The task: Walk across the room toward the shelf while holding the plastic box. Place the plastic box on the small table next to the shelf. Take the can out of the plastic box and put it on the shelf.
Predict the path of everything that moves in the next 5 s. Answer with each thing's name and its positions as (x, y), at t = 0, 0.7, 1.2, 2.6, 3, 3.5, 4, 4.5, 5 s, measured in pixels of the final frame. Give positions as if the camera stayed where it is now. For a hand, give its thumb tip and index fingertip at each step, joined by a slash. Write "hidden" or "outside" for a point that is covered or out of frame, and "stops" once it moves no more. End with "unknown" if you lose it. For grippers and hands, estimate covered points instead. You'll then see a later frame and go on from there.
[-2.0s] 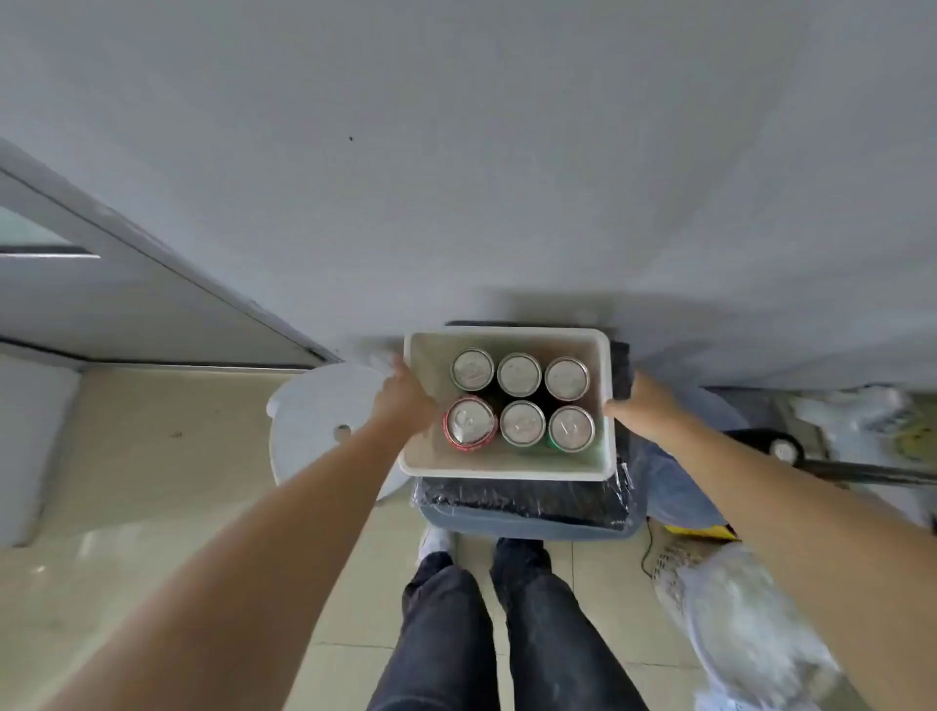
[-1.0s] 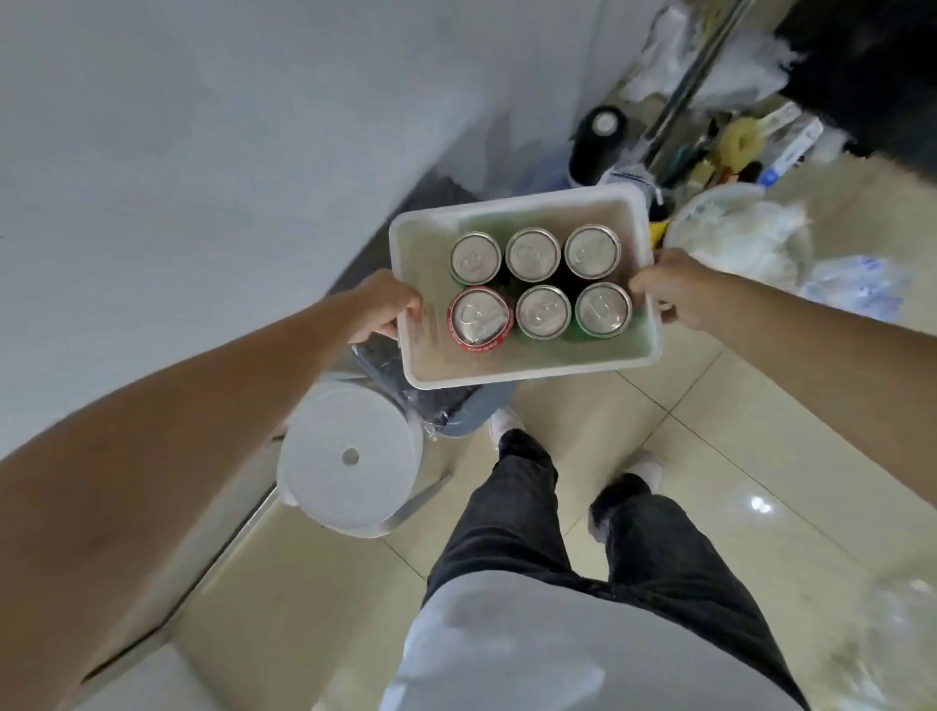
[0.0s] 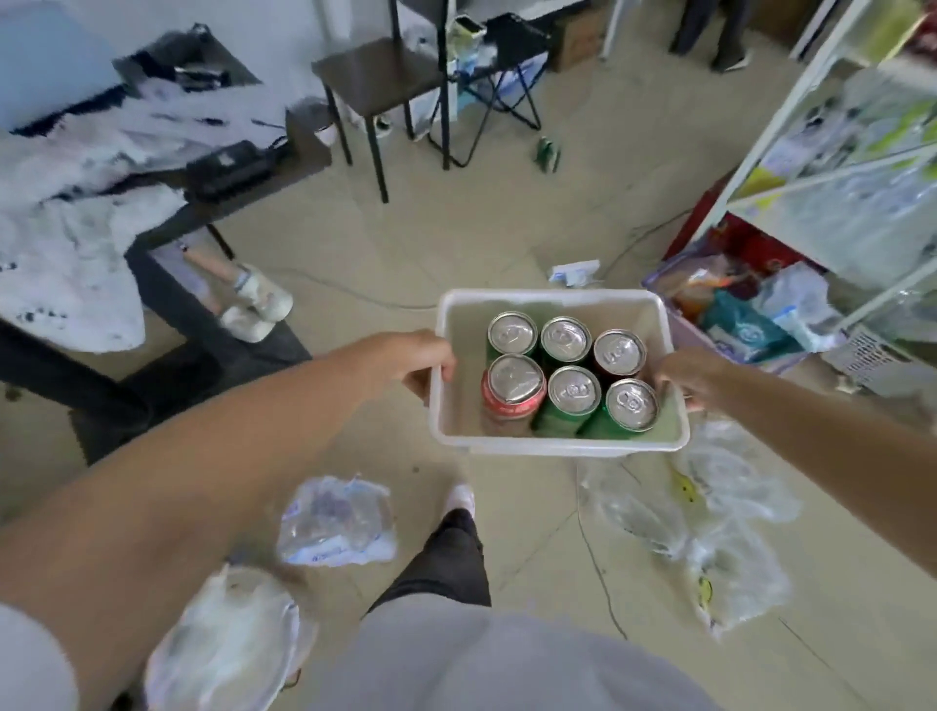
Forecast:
white plastic box: (558, 372) (565, 100) outside outside outside outside stops
large red and white can: (512, 391) (512, 391) (512, 391) (512, 391) (512, 391) (512, 391) outside outside outside
green Sprite can: (567, 402) (567, 402) (567, 402) (567, 402) (567, 402) (567, 402) outside outside outside
left hand: (443, 377)/(449, 379) (498, 91)/(504, 88) outside/(519, 2) outside outside outside/(534, 10) outside outside outside
right hand: (657, 382)/(652, 364) (623, 108)/(613, 112) (609, 3)/(605, 16) outside outside outside outside outside outside

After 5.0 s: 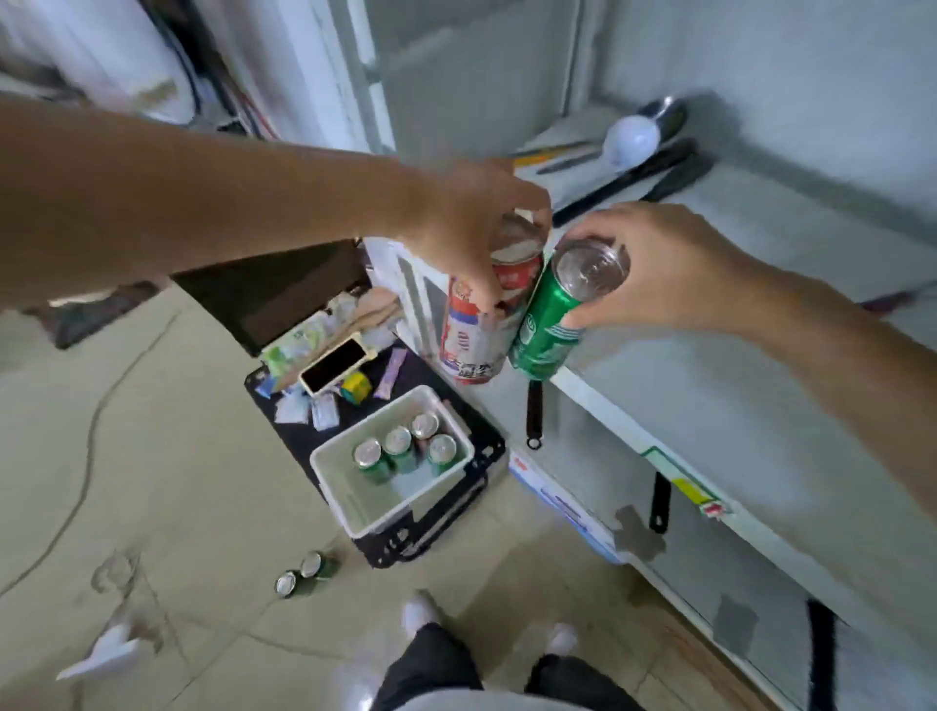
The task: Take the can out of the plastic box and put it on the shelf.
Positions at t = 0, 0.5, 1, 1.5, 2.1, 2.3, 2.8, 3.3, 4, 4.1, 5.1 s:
large red and white can: (488, 305) (760, 325) (772, 299) stops
green Sprite can: (564, 309) (834, 368) (838, 352) stops
green Sprite can: (373, 460) (373, 460) (373, 460) (378, 452) (378, 438) (401, 384) (873, 395) (864, 415) hidden hidden hidden
green Sprite can: (401, 449) (401, 449) (401, 449) (405, 441) (410, 436) (451, 388) outside (932, 456) hidden hidden hidden
slim red cola can: (426, 430) (426, 430) (426, 430) (426, 430) (426, 430) (426, 430) (426, 430) (426, 430) (426, 430) (426, 430) (420, 408)
green Sprite can: (442, 453) (442, 453) (442, 453) (442, 453) (442, 453) (442, 453) (442, 453) (442, 453) (442, 453) (442, 453) (453, 421)
left hand: (488, 304)/(533, 237) (749, 326)/(817, 283) (511, 300)/(523, 269) (358, 467)/(362, 431) (359, 447)/(372, 408) (375, 404)/(412, 351) (921, 411)/outside (916, 426)/outside (386, 359)/(405, 328) (361, 396)/(376, 368) (416, 432)/(433, 395)
right hand: (564, 323)/(556, 263) (813, 356)/(838, 322) (535, 289)/(522, 248) (391, 452)/(394, 428) (396, 439)/(384, 408) (431, 412)/(422, 362) outside outside (420, 368)/(423, 327) (410, 406)/(421, 379) (449, 440)/(457, 398)

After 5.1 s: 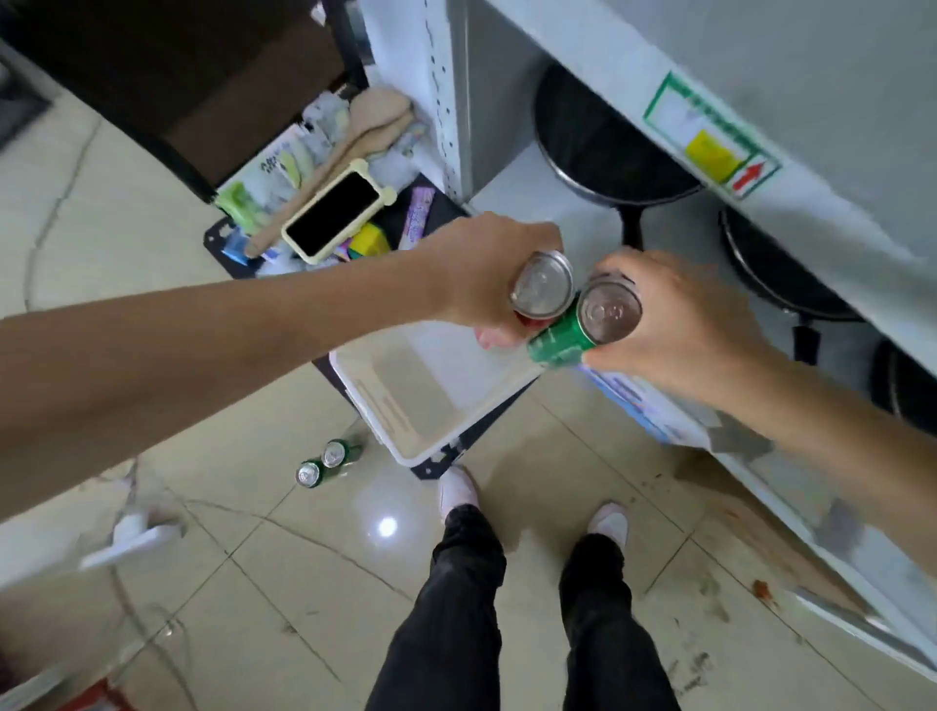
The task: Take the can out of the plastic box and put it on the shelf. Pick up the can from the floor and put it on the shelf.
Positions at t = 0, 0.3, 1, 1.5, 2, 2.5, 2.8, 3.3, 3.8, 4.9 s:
slim red cola can: (527, 298) hidden outside outside hidden hidden hidden hidden outside outside
green Sprite can: (589, 321) hidden hidden hidden hidden hidden hidden hidden hidden outside
green Tsingtao beer can: (312, 472) (312, 472) (312, 472) (312, 472) (312, 472) (312, 472) (318, 463) (146, 511) hidden outside
green Tsingtao beer can: (340, 453) (340, 453) (340, 453) (340, 453) (340, 453) (340, 453) (338, 448) (202, 504) hidden outside

